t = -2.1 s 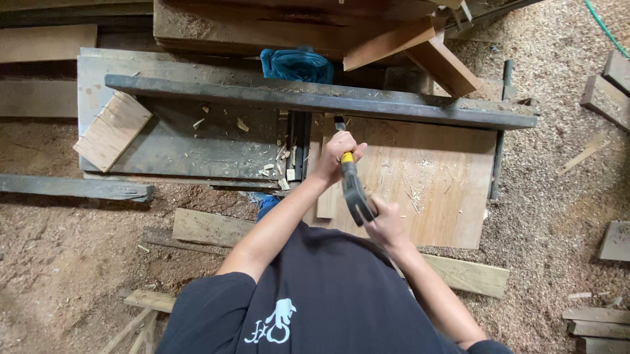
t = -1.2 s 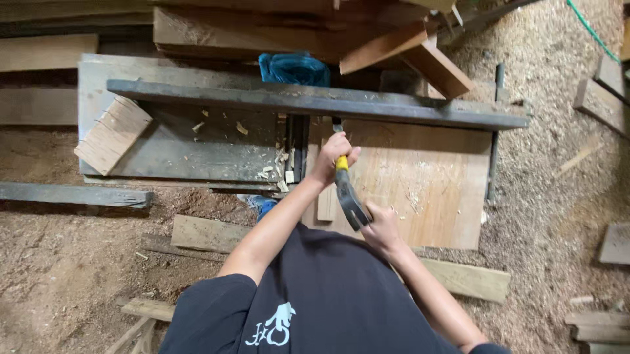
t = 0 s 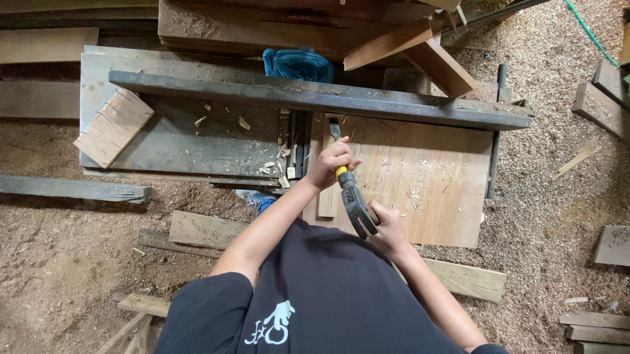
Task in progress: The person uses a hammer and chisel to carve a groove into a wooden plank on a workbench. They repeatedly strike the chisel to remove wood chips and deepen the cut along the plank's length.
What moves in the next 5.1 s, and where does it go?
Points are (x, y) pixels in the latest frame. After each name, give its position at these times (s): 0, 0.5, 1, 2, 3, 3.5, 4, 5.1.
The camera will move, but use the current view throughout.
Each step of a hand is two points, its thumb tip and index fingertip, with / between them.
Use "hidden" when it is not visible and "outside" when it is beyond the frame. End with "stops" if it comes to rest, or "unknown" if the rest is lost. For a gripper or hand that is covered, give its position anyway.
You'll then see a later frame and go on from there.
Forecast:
claw hammer: (357, 206) (359, 203) (355, 202) (364, 209) (372, 220) (359, 208) (350, 200) (355, 213)
yellow-handled chisel: (339, 151) (339, 149) (327, 163) (336, 154) (347, 146) (347, 146) (345, 144) (337, 158)
left hand: (360, 163)/(346, 167) (359, 157)/(347, 160) (346, 172)/(345, 171) (357, 162)/(347, 167) (369, 148)/(353, 155) (366, 151)/(354, 157) (364, 150)/(352, 155) (358, 174)/(345, 174)

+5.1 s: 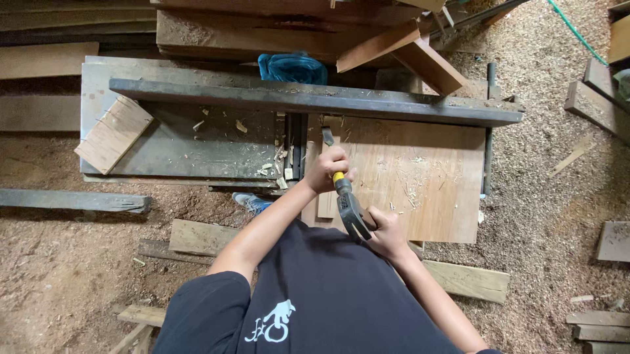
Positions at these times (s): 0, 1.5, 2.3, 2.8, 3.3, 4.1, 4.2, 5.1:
claw hammer: (353, 211) (348, 164) (357, 162) (378, 179) (379, 201) (364, 207) (352, 192) (339, 191)
yellow-handled chisel: (334, 157) (316, 168) (317, 164) (334, 154) (336, 149) (334, 143) stops
left hand: (355, 172)/(341, 173) (329, 157)/(325, 166) (331, 153)/(324, 163) (357, 162)/(342, 168) (355, 154)/(344, 160) (352, 140)/(342, 150) stops
right hand: (356, 222)/(371, 224) (343, 177)/(350, 176) (349, 166)/(354, 179) (369, 188)/(371, 195) (368, 204)/(373, 211) (360, 212)/(367, 211) (356, 202)/(364, 204) (347, 204)/(352, 205)

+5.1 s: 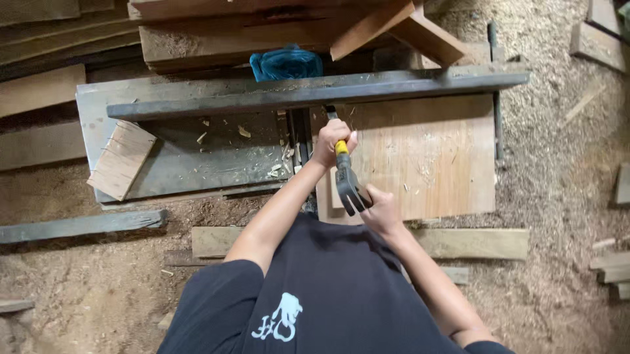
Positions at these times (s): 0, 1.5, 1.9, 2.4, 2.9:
claw hammer: (350, 188) (352, 188) (359, 211) (368, 203) (366, 201)
left hand: (356, 134)/(346, 143) (353, 143)/(344, 151) (353, 144)/(344, 152) (352, 148)/(340, 157) (361, 150)/(348, 157)
right hand: (360, 200)/(366, 200) (365, 201)/(363, 197) (362, 211)/(371, 211) (370, 211)/(383, 214) (368, 209)/(379, 213)

